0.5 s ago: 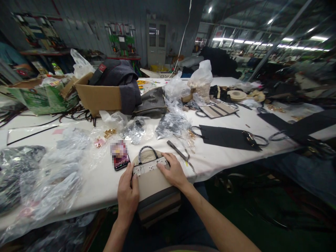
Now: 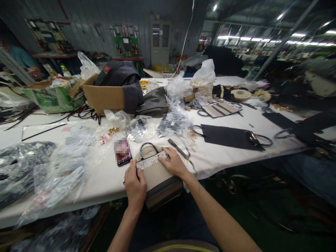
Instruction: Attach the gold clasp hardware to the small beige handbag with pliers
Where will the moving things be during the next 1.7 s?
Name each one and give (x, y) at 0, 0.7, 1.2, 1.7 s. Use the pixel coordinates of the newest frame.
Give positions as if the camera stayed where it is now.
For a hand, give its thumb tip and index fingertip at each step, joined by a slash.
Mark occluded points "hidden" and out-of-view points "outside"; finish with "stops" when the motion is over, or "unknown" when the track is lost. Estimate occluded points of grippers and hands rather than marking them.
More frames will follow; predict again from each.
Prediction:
right hand: (160, 158)/(160, 148) (160, 161)/(155, 152) (154, 167)/(151, 159) (154, 166)/(152, 165)

